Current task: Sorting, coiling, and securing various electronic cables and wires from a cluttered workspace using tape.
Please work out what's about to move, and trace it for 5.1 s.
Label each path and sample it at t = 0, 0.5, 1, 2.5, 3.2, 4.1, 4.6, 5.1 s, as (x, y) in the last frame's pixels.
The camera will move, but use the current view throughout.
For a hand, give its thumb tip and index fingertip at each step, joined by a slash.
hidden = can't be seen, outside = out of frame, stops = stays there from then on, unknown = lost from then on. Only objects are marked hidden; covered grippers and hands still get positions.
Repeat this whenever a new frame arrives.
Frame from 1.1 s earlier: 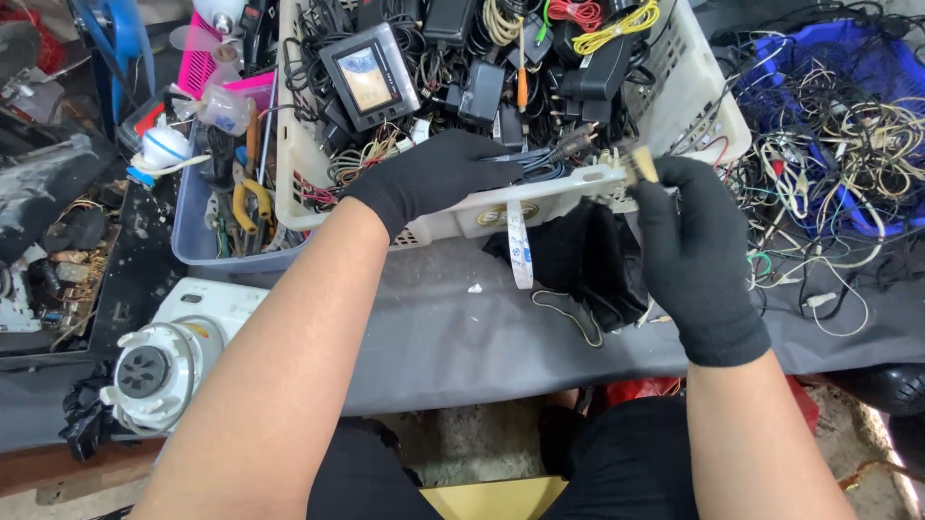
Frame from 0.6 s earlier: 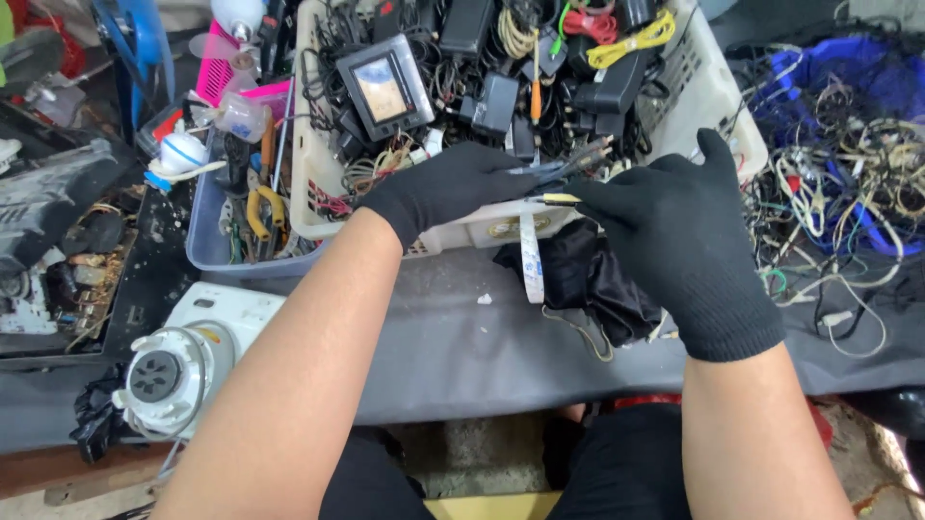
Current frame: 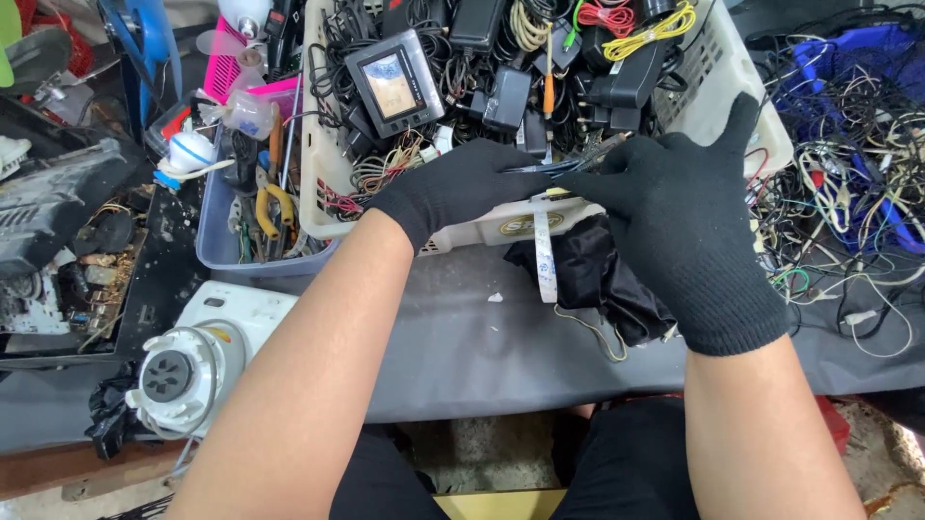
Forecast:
small yellow utility knife: (596, 192) (601, 184) (605, 180) (601, 186) (605, 186) (621, 156) (616, 152) (613, 153)
right hand: (614, 205)/(565, 184) (634, 204)/(577, 181) (617, 195)/(551, 177) (622, 201)/(567, 174) (614, 199)/(612, 135) (698, 125)/(694, 64) (677, 118)/(680, 57) (679, 116)/(666, 73)

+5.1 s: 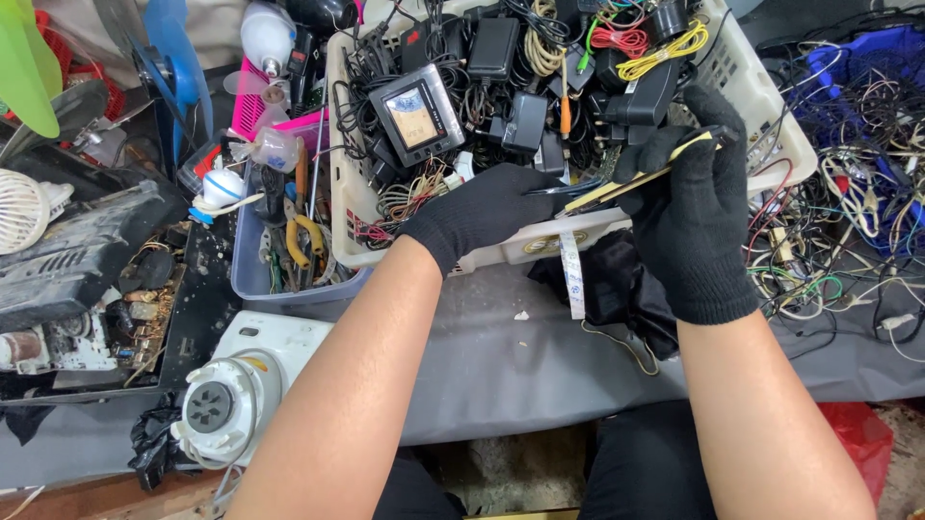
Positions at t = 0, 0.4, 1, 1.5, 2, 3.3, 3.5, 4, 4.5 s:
coiled blue-gray cable bundle: (574, 188) (577, 187) (578, 188) (578, 187) (576, 187) (578, 173) (572, 162) (557, 144) (451, 125)
small yellow utility knife: (640, 175) (643, 174) (648, 174) (657, 172) (645, 175) (713, 212) (694, 282) (562, 344) (494, 377)
left hand: (561, 203)/(576, 200) (560, 202)/(568, 210) (566, 204)/(581, 201) (570, 203)/(575, 199) (566, 200)/(571, 210) (570, 211)/(577, 183) (561, 210)/(564, 186) (568, 178)/(554, 197) (468, 160)/(446, 124)
right hand: (707, 138)/(690, 96) (705, 140)/(689, 106) (714, 138)/(698, 104) (740, 132)/(719, 97) (710, 137)/(695, 105) (784, 189)/(767, 143) (734, 257)/(688, 220) (502, 410)/(506, 401) (493, 398)/(474, 365)

